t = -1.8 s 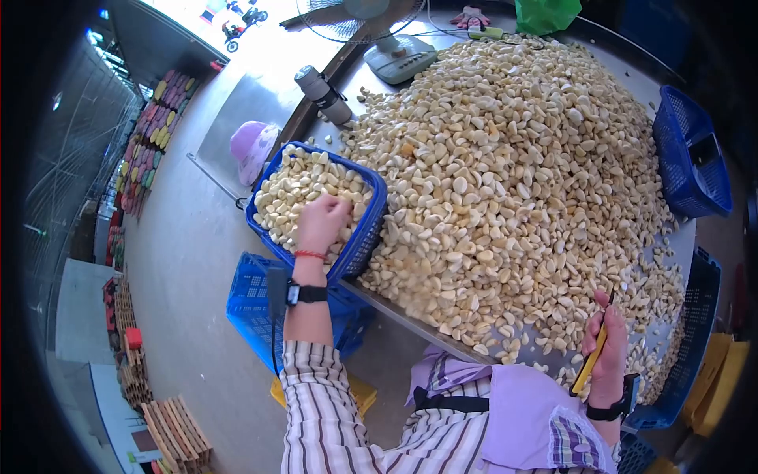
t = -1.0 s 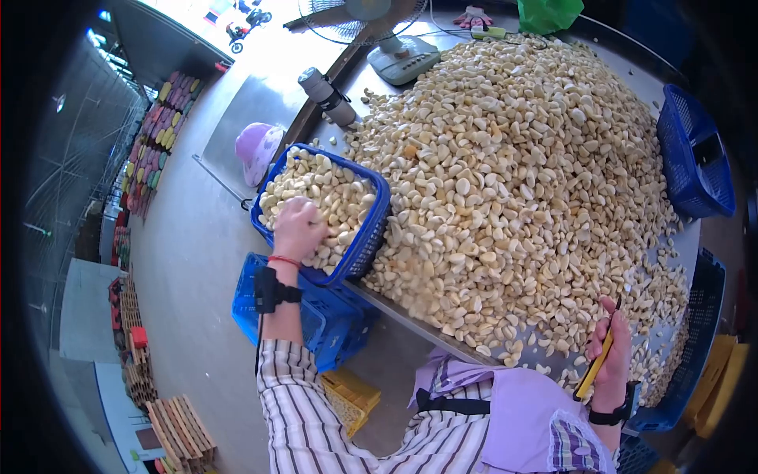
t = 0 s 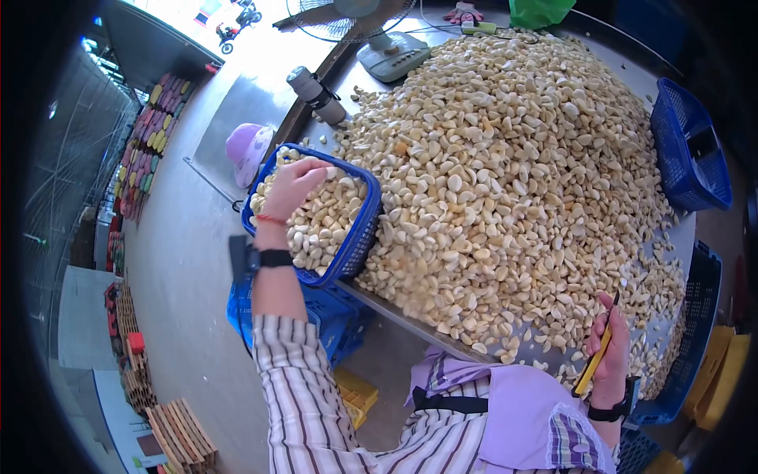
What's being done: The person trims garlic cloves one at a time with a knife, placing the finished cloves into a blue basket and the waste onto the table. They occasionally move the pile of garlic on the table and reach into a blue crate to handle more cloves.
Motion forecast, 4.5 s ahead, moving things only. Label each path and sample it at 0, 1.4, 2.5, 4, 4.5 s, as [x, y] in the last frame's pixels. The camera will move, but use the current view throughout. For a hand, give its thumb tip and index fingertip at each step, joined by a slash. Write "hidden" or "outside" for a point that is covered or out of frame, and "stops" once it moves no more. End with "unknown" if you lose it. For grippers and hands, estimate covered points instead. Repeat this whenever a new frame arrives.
yellow utility knife: [596, 354] [590, 352] [594, 354] [577, 341] [578, 346]
garlic clove: hidden hidden [297, 176] [533, 297] [560, 339]
left hand: [316, 173]/[324, 166] [339, 225]/[342, 210] [306, 176]/[301, 170] [526, 306]/[532, 290] [551, 350]/[554, 331]
right hand: [618, 307]/[604, 297] [611, 303]/[597, 293] [616, 304]/[601, 295] [562, 336]/[570, 303] [562, 341]/[559, 312]

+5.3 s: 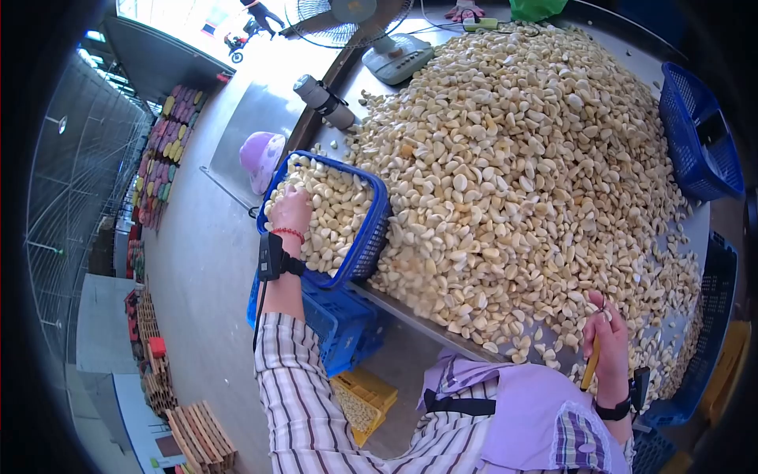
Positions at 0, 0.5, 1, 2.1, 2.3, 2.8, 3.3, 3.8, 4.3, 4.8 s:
yellow utility knife: [592, 359] [579, 350] [578, 348] [630, 338] [619, 343] [628, 353] [624, 346] [617, 341] [620, 345] [618, 355]
garlic clove: hidden [476, 268] [548, 327] [595, 297] [601, 314] hidden hidden hidden hidden hidden
garlic clove: hidden hidden hidden hidden hidden hidden [587, 283] [597, 319] [600, 320] [575, 294]
left hand: [306, 203]/[304, 200] [469, 273]/[475, 256] [545, 334]/[542, 331] [590, 293]/[598, 289] [598, 309]/[598, 309] [594, 284]/[591, 279] [584, 290]/[587, 282] [599, 325]/[596, 324] [592, 325]/[597, 315] [579, 287]/[581, 285]
right hand: [600, 314]/[592, 298] [571, 327]/[576, 299] [559, 350]/[579, 300] [621, 328]/[630, 303] [609, 340]/[619, 305] [633, 323]/[636, 301] [624, 325]/[624, 305] [606, 336]/[613, 305] [611, 341]/[619, 305] [622, 324]/[623, 301]

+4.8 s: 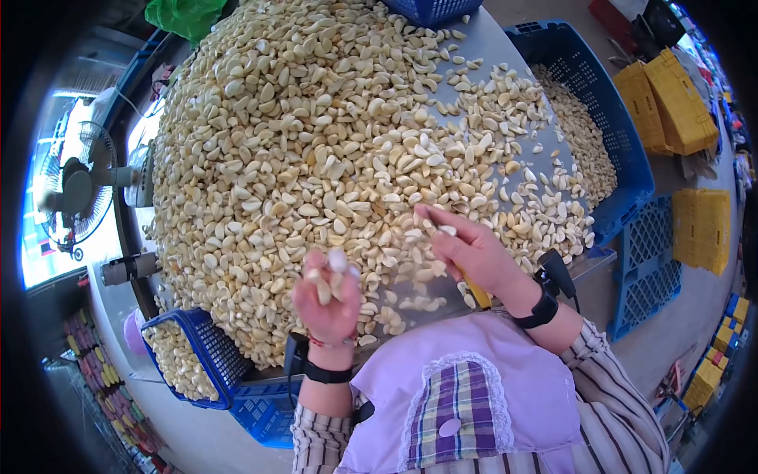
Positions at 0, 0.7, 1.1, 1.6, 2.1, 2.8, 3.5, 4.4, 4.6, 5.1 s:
yellow utility knife: [463, 270] [441, 258] [431, 277] [457, 266] [438, 261] [432, 285] [427, 285] [456, 271] [443, 269] [444, 277]
garlic clove: hidden [364, 249] [385, 269] hidden hidden hidden hidden hidden hidden hidden
garlic clove: hidden hidden hidden [308, 213] [355, 237] [375, 259] [313, 301] hidden hidden hidden
left hand: [323, 275]/[319, 275] [350, 242]/[362, 242] [389, 271]/[380, 266] [312, 212]/[301, 214] [342, 241]/[347, 234] [363, 273]/[361, 263] [293, 322]/[294, 298] [228, 246]/[226, 239] [233, 240]/[238, 236] [294, 227]/[292, 217]
right hand: [432, 241]/[418, 213] [418, 265]/[408, 223] [410, 290]/[390, 244] [426, 242]/[409, 217] [412, 269]/[403, 220] [400, 277]/[378, 244] [394, 270]/[374, 249] [427, 235]/[411, 211] [414, 241]/[400, 216] [416, 245]/[400, 221]

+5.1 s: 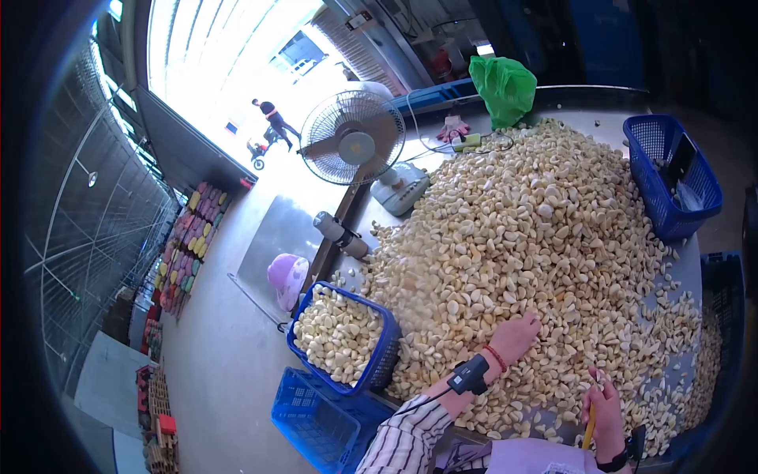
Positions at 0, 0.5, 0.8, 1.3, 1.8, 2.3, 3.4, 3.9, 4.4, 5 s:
yellow utility knife: [591, 417] [593, 413] [588, 416] [600, 419] [596, 418] [613, 411] [603, 406] [606, 412] [611, 412] [599, 408]
garlic clove: hidden [572, 387] [570, 408] [579, 402] [583, 400] hidden hidden hidden hidden hidden
garlic clove: hidden hidden hidden hidden hidden hidden hidden hidden [571, 346] [588, 393]
left hand: [529, 332]/[533, 326] [569, 393]/[566, 387] [571, 405]/[567, 397] [574, 403]/[577, 401] [577, 406]/[576, 398] [567, 338]/[566, 325] [569, 393]/[570, 387] [575, 347]/[577, 342] [566, 341]/[565, 345] [580, 393]/[581, 386]
right hand: [593, 389]/[592, 371] [579, 413]/[595, 376] [573, 418]/[581, 384] [586, 419]/[591, 382] [585, 412]/[584, 384] [618, 383]/[616, 363] [591, 401]/[597, 374] [608, 385]/[607, 368] [610, 392]/[612, 372] [586, 410]/[592, 375]

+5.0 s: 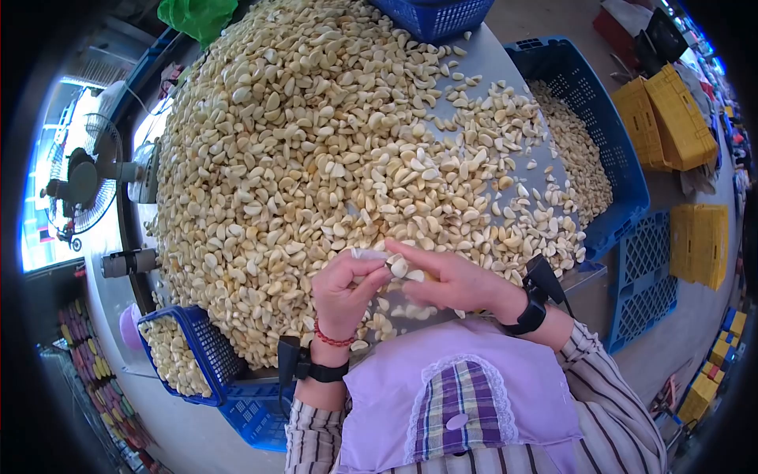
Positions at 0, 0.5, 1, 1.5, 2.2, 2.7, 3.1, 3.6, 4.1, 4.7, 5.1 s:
yellow utility knife: [426, 278] [436, 283] [421, 290] [489, 251] [601, 229] [568, 242] [535, 234] [504, 251] [504, 253] [464, 244] [470, 267]
garlic clove: [398, 267] [397, 255] [393, 295] hidden hidden hidden hidden hidden hidden hidden hidden
left hand: [385, 273]/[379, 265] [391, 265]/[386, 251] [374, 281]/[378, 280] [211, 321]/[215, 311] [457, 278]/[474, 250] [341, 210]/[330, 171] [436, 298]/[442, 287] [421, 225]/[418, 221] [399, 241]/[404, 223] [414, 233]/[406, 219] [369, 238]/[362, 220]
right hand: [404, 293]/[388, 242] [402, 268]/[388, 240] [406, 301]/[386, 247] [471, 205]/[454, 193] [634, 173]/[602, 160] [588, 188]/[561, 184] [539, 182]/[514, 177] [481, 220]/[476, 203] [487, 217]/[480, 203] [443, 249]/[439, 201] [442, 243]/[428, 217]

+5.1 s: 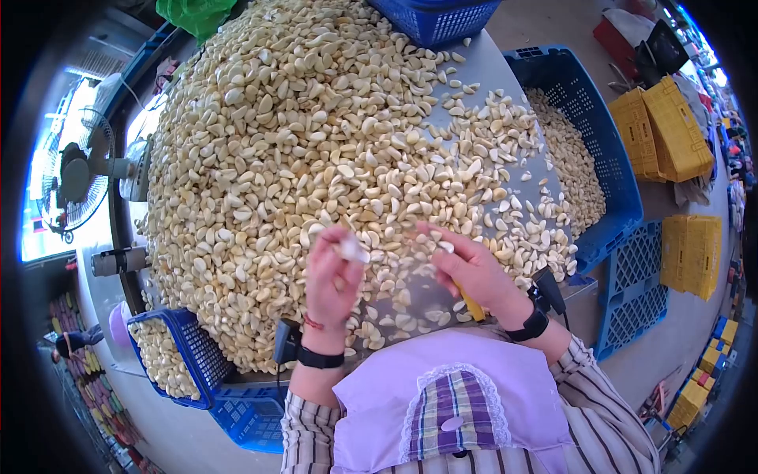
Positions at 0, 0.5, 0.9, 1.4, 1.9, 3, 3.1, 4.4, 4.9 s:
yellow utility knife: [459, 282] [446, 263] [439, 284] [427, 291] [453, 283] [425, 285] [449, 286] [408, 293] [456, 278]
garlic clove: hidden [373, 229] [393, 262] [400, 273] hidden hidden hidden hidden hidden
left hand: [359, 251]/[352, 233] [378, 237]/[365, 226] [397, 271]/[383, 253] [390, 286]/[385, 274] [284, 279]/[296, 269] [371, 286]/[370, 278] [334, 256]/[327, 241] [359, 311]/[355, 297] [154, 366]/[137, 363]
right hand: [433, 257]/[419, 230] [423, 270]/[424, 221] [412, 279]/[398, 239] [409, 307]/[393, 247] [425, 263]/[409, 233] [402, 292]/[387, 254] [419, 268]/[405, 241] [387, 306]/[372, 262] [440, 243]/[428, 213]

